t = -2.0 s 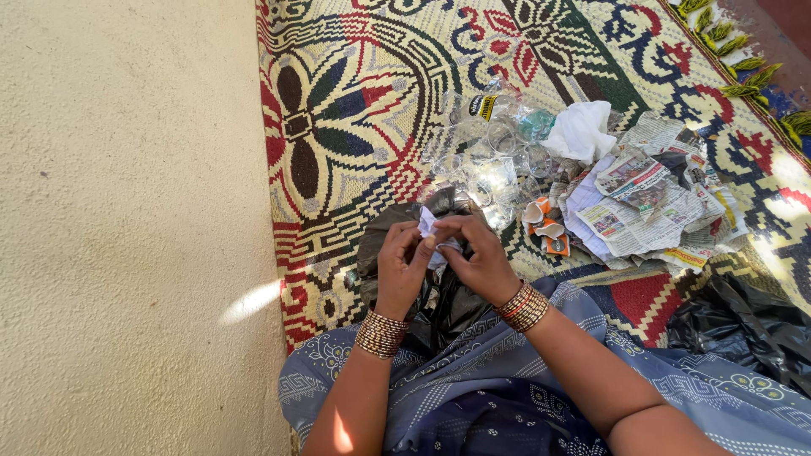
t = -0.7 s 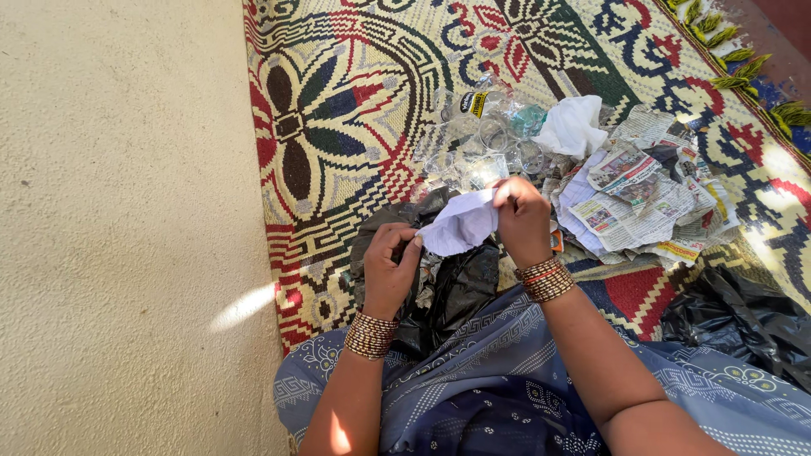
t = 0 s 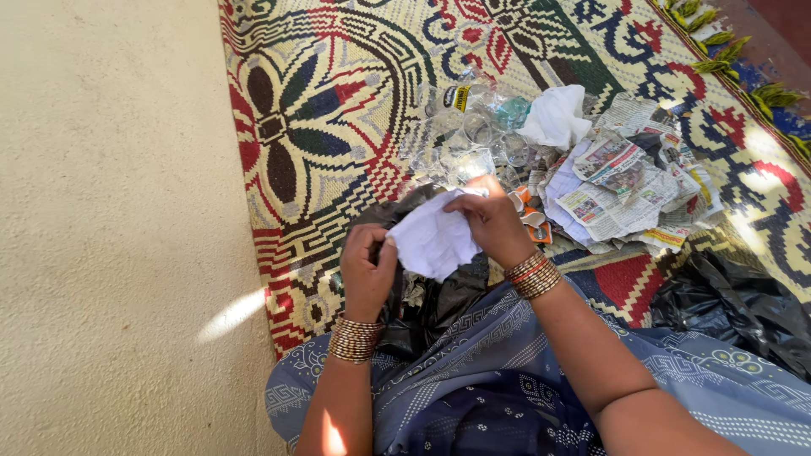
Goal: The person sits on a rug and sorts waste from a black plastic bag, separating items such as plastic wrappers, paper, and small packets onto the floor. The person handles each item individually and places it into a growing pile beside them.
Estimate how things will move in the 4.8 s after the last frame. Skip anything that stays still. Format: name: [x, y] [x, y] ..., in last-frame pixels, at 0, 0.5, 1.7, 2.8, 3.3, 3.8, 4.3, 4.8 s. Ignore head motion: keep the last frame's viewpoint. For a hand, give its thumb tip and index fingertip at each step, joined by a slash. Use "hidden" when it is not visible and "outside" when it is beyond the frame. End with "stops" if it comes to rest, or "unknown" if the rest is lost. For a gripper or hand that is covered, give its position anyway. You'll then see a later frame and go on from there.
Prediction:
white paper sheet: [433, 237] [540, 157] [641, 161] [637, 188] stops
black plastic bag of scraps: [421, 284] [430, 262] [391, 263] [417, 281] stops
small newspaper scrap with dark picture: hidden hidden [401, 259] [404, 243] [398, 222] [398, 220] [415, 225] [415, 233]
left hand: [390, 238]/[388, 240] [390, 236]/[379, 223] [299, 232]/[321, 226] [403, 249]/[391, 235] [373, 224]/[370, 250] [374, 227]/[379, 229] [386, 239]/[390, 224] [393, 244]/[400, 231]
right hand: [459, 214]/[446, 208] [578, 164]/[580, 145] [592, 171]/[607, 151] [416, 264]/[411, 230] [434, 221]/[436, 214] [434, 229]/[425, 222] [437, 217]/[438, 223] [428, 236]/[427, 239]

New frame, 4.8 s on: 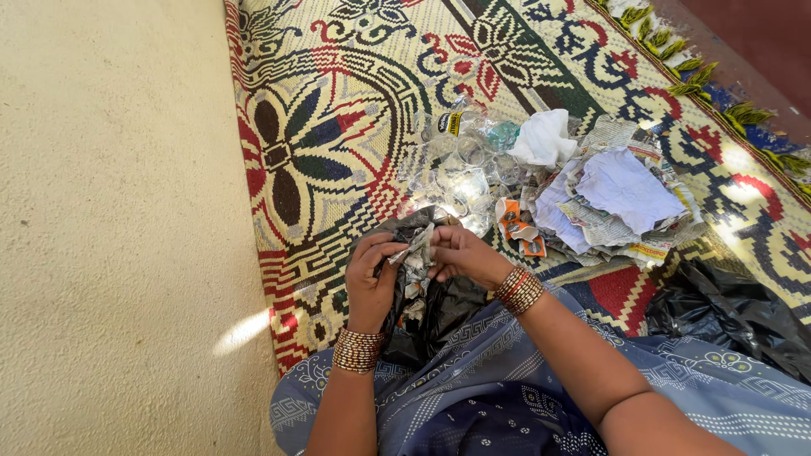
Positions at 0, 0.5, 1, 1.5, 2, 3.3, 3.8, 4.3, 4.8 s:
small newspaper scrap with dark picture: [417, 246] [429, 226] [447, 205] [493, 186] [625, 187] [605, 211] stops
pale printed newspaper scrap: hidden [431, 252] [428, 261] [433, 290] [433, 290] [422, 295] [416, 283] [429, 250] [522, 201]
left hand: [395, 258]/[403, 245] [407, 273]/[415, 261] [406, 280]/[414, 263] [385, 247]/[376, 238] [402, 251]/[393, 240] [391, 251]/[383, 240] [385, 252]/[385, 243] [430, 283]/[423, 262] [425, 274]/[421, 266]
right hand: [429, 250]/[427, 253] [450, 226]/[440, 223] [445, 242]/[448, 179] [485, 194]/[483, 180] [591, 203]/[647, 179] [432, 293]/[436, 277] [433, 270]/[436, 267] [441, 232]/[440, 225] [544, 177]/[538, 173]

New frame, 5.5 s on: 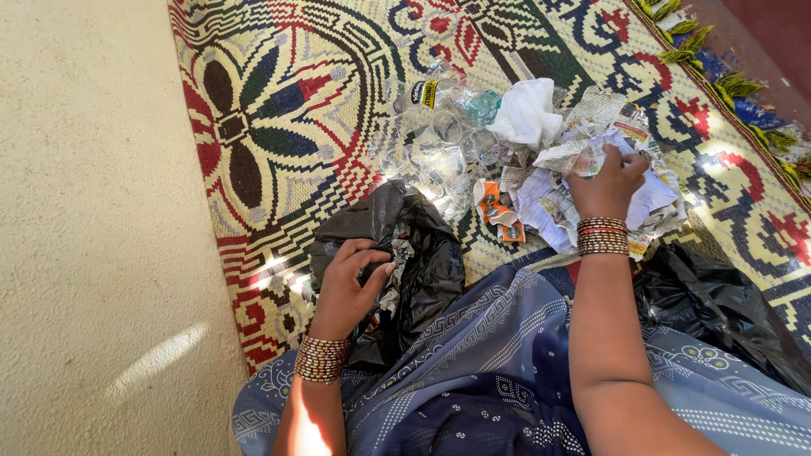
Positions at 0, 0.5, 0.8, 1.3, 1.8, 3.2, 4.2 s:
black plastic bag of scraps: [397, 271] [393, 267] [385, 274] [382, 280] [381, 288] [378, 297] [395, 282]
pale printed newspaper scrap: [573, 157] [563, 166] [558, 163] [564, 175] [564, 175] [564, 175] hidden
dark blue-grey paper scrap: hidden hidden hidden [397, 261] [395, 262] [394, 266] [541, 173]
left hand: [388, 268]/[384, 259] [348, 245]/[339, 232] [326, 246]/[324, 235] [329, 248]/[333, 237] [343, 251]/[340, 240] [384, 270]/[378, 264] [370, 253]/[369, 263]
right hand: [573, 174]/[607, 149] [550, 177]/[574, 155] [552, 178]/[575, 153] [405, 271]/[404, 266] [404, 263]/[409, 257] [414, 257]/[394, 236] [542, 180]/[555, 152]

